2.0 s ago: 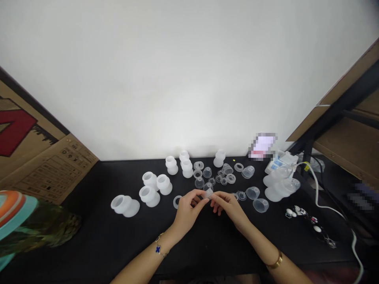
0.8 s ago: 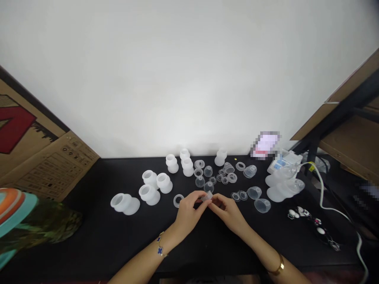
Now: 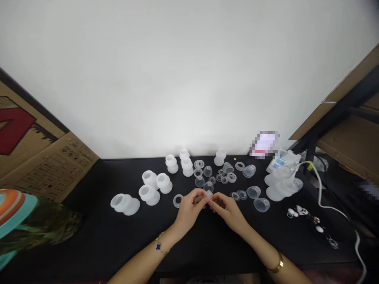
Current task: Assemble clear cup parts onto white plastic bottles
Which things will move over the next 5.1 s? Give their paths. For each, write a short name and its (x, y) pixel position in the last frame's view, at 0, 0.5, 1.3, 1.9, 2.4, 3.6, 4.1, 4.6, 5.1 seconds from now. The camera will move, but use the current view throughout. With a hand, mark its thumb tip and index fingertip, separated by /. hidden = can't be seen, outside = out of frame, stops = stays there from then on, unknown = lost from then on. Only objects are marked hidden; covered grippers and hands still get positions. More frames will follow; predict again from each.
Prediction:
right hand: (208, 200)/(209, 206) (208, 200)/(209, 206) (208, 200)/(209, 205) (209, 201)/(210, 206) (209, 201)/(210, 206) (209, 201)/(210, 212) (210, 204)/(210, 216) stops

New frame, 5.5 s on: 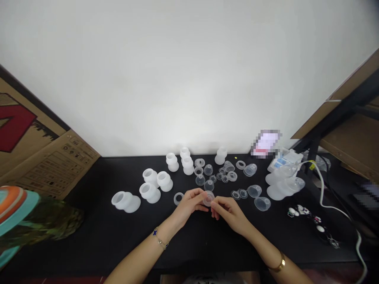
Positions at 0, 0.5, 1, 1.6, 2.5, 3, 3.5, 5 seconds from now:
small clear plastic cup part: (208, 198) (208, 194) (209, 190) (208, 193) (209, 196) stops
left hand: (207, 192)/(208, 199) (207, 191)/(209, 196) (208, 193)/(210, 190) (209, 195)/(209, 190) (209, 192)/(212, 193) stops
right hand: (211, 203)/(213, 215) (210, 200)/(211, 210) (213, 193)/(209, 203) (209, 199)/(210, 206) (211, 200)/(213, 208) (212, 200)/(213, 209) (213, 201)/(215, 209) (214, 200)/(217, 209)

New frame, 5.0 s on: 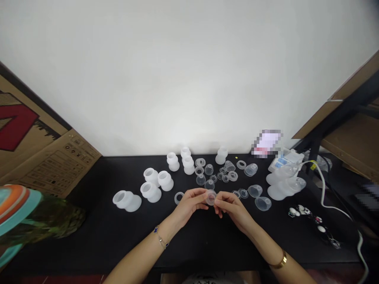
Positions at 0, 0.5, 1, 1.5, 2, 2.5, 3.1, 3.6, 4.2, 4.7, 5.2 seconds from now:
right hand: (214, 200)/(217, 208) (215, 200)/(218, 208) (215, 199)/(218, 208) (216, 191)/(214, 202) (214, 195)/(211, 205) (212, 199)/(210, 208) (212, 199)/(210, 208) (211, 200)/(213, 211) (209, 199)/(211, 207) (209, 200)/(209, 209) (210, 201)/(212, 209)

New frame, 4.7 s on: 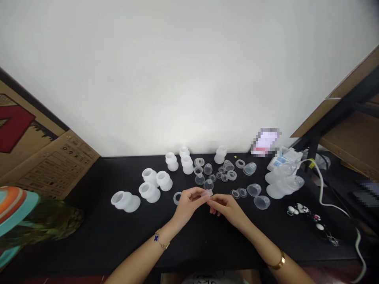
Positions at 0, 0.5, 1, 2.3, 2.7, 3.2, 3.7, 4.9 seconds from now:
right hand: (208, 200)/(208, 209) (208, 200)/(211, 209) (209, 200)/(211, 209) (208, 201)/(211, 209) (209, 201)/(211, 211) (208, 199)/(209, 205) (209, 200)/(207, 199) (210, 198)/(211, 210)

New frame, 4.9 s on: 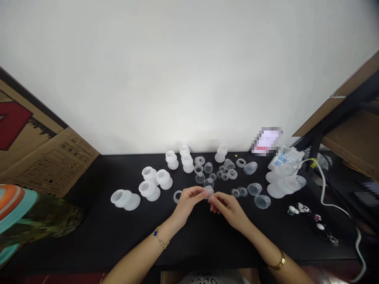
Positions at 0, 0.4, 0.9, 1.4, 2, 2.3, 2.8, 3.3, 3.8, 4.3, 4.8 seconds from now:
right hand: (211, 197)/(211, 209) (211, 197)/(211, 209) (211, 199)/(212, 186) (212, 199)/(210, 194) (212, 199)/(211, 188) (213, 198)/(214, 197) (213, 201)/(209, 192) (213, 198)/(214, 196) (214, 198)/(215, 197) (213, 199)/(214, 199) (213, 199)/(213, 191)

